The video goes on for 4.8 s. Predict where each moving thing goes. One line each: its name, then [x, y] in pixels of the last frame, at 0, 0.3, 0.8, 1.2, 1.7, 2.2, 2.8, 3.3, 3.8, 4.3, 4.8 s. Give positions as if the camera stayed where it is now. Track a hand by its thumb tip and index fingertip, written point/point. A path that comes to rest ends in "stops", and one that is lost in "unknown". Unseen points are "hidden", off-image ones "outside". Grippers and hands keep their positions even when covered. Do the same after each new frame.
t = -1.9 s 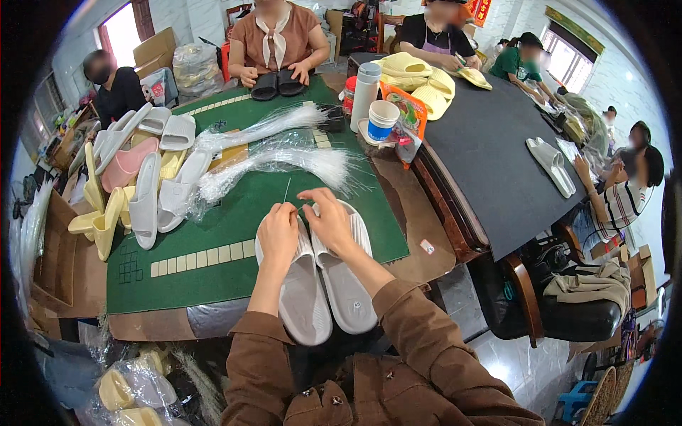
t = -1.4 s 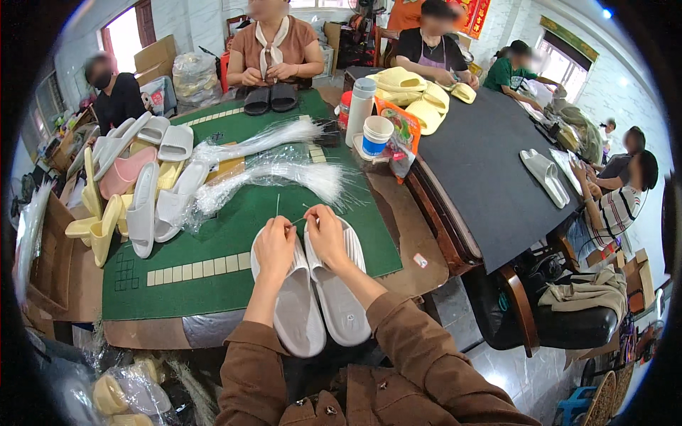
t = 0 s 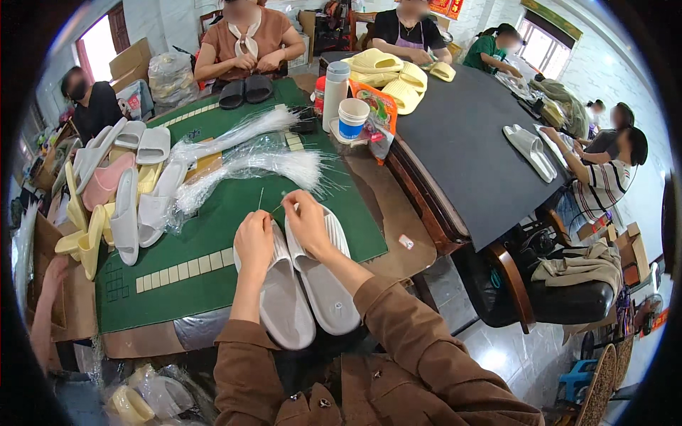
pair of light gray slippers: [298, 277] [298, 277] [298, 277] [298, 277] [298, 267] [294, 268] [287, 269] [130, 294] [108, 309] [104, 314] [104, 314]
pair of yellow slippers: [406, 88] [406, 88] [406, 88] [406, 88] [406, 88] [403, 87] [452, 140] [459, 157] [464, 158] [465, 168] [464, 182]
left hand: [266, 217]/[267, 218] [266, 218]/[266, 219] [262, 217]/[262, 215] [298, 262]/[287, 230] [314, 309]/[302, 276] [323, 309]/[307, 284] [305, 310]/[295, 279] [130, 322]/[125, 301] [113, 324]/[108, 308] [146, 295]/[139, 278] [198, 287]/[193, 270]
right hand: [286, 203]/[288, 200] [285, 204]/[285, 202] [334, 182]/[322, 179] [495, 162]/[482, 156] [422, 120]/[420, 116] [394, 107]/[407, 84] [485, 164]/[485, 138] [475, 184]/[484, 152] [483, 153]/[475, 130] [473, 160]/[474, 156] [470, 168]/[470, 162]

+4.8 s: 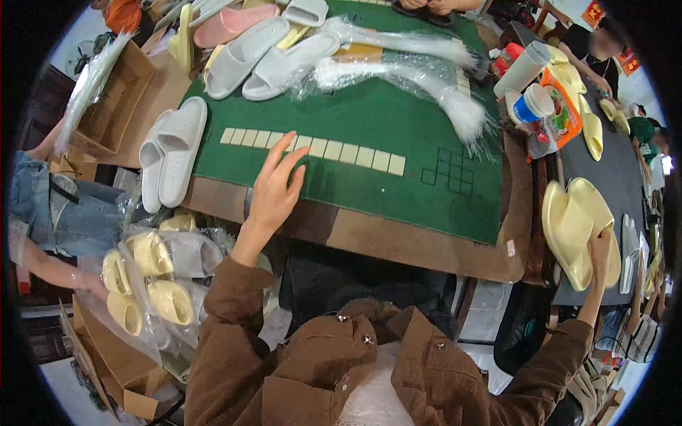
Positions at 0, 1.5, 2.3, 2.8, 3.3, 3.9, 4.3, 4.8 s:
pair of yellow slippers: [578, 232] [402, 204] [404, 201] [411, 205] stops
left hand: [300, 167]/[305, 147] [401, 190]/[397, 162] [417, 197]/[406, 155] [417, 141]/[422, 136] [411, 132]/[413, 133] [409, 135]/[410, 136] [404, 132]/[405, 131] [402, 127]/[406, 128]
right hand: [589, 226]/[591, 219] [446, 202]/[462, 173] [418, 147]/[421, 136] [427, 135]/[430, 135] [422, 146]/[424, 136] [425, 136]/[424, 131] [437, 134]/[435, 131] [435, 134]/[435, 131]

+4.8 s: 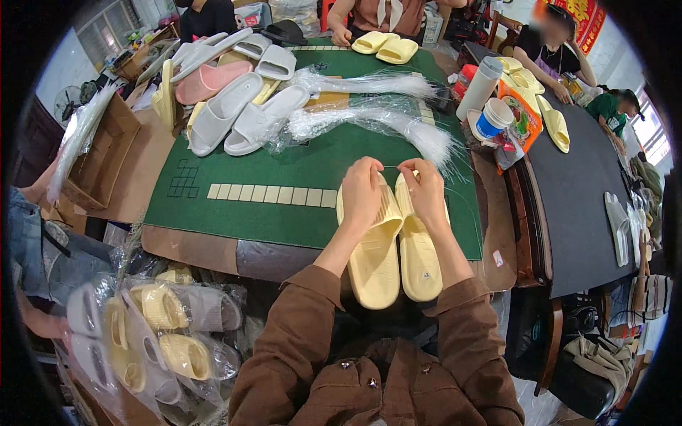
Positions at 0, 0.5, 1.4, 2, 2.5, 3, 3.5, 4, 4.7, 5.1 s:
pair of yellow slippers: [541, 117] [541, 117] [541, 117] [541, 117] [541, 117] [541, 117] [541, 117] [538, 114] [569, 197] [558, 205]
left hand: [374, 168]/[377, 168] [379, 173]/[381, 171] [360, 160]/[363, 159] [369, 164]/[372, 163] [376, 176]/[382, 173] [381, 179]/[384, 177] [381, 183]/[384, 184] [380, 187]/[385, 188] [382, 183]/[385, 183] [384, 211]/[389, 191]
right hand: [405, 169]/[405, 166] [397, 170]/[398, 167] [393, 173]/[389, 174] [397, 172]/[393, 173] [472, 198]/[461, 187] [596, 221]/[590, 217] [544, 146]/[541, 137] [535, 140]/[541, 120] [560, 218]/[560, 222] [568, 192]/[568, 192]

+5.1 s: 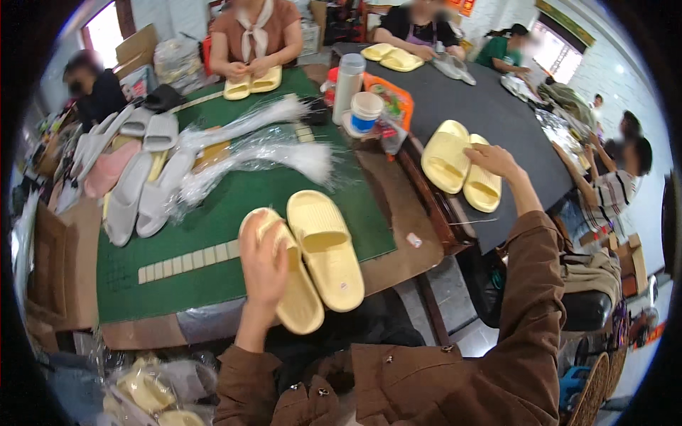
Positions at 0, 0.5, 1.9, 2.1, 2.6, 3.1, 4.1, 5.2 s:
pair of yellow slippers: [303, 261] [303, 253] [121, 291] stops
pair of yellow slippers: [462, 165] [417, 236] [306, 257] [280, 255] [280, 258] [300, 260] [294, 259] [299, 257]
left hand: [282, 243]/[279, 224] [335, 278]/[318, 251] [121, 295]/[118, 287] [153, 266]/[150, 256] [279, 234]/[264, 212] [297, 243]/[278, 222] [241, 289]/[242, 283] [317, 254]/[286, 247]
right hand: [469, 148]/[472, 148] [444, 211]/[437, 218] [308, 245]/[318, 254] [290, 245]/[289, 235] [449, 129]/[434, 117] [294, 208]/[296, 207] [324, 285]/[311, 267] [324, 251]/[316, 238]

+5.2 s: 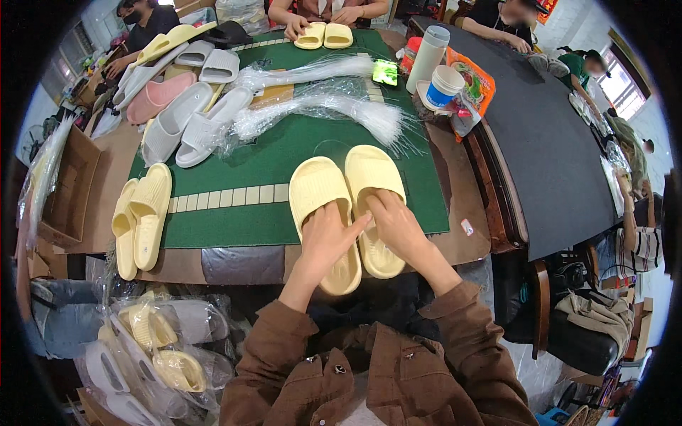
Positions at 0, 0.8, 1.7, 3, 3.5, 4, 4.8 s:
pair of yellow slippers: [348, 215] [348, 232] [348, 234] [349, 234] [341, 235] stops
left hand: [367, 217]/[334, 203] [358, 234]/[342, 237] [364, 223]/[342, 223] [367, 224]/[346, 224] [336, 171]/[333, 158] [336, 152]/[336, 154] [343, 158]/[339, 154]
right hand: [374, 215]/[370, 200] [366, 229]/[365, 220] [366, 158]/[377, 156] [337, 170]/[333, 168] [345, 151]/[342, 147] [349, 154]/[345, 149] [355, 151]/[349, 147]

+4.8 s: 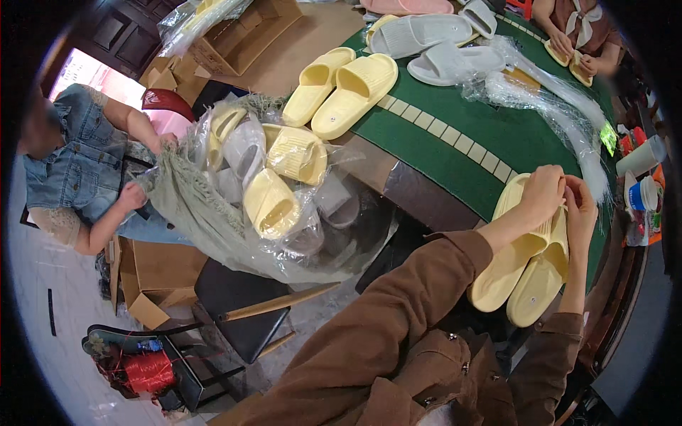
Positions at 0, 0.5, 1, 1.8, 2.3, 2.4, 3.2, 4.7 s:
green woven sack of bagged slippers: [272, 192] [272, 192] [272, 192] [250, 192] [245, 198] [243, 201] [233, 203] [261, 230]
left hand: [561, 185]/[559, 180] [377, 247]/[373, 242] [304, 225]/[277, 205] [264, 245]/[248, 228] [326, 301]/[324, 295] [328, 302]/[326, 293] [320, 292]/[310, 281] [343, 294]/[344, 290]
right hand: [569, 188]/[566, 180] [537, 227]/[535, 207] [461, 264]/[453, 240] [350, 253]/[345, 246] [355, 241]/[343, 232] [361, 242]/[354, 236] [376, 239]/[371, 229] [348, 319]/[344, 314]

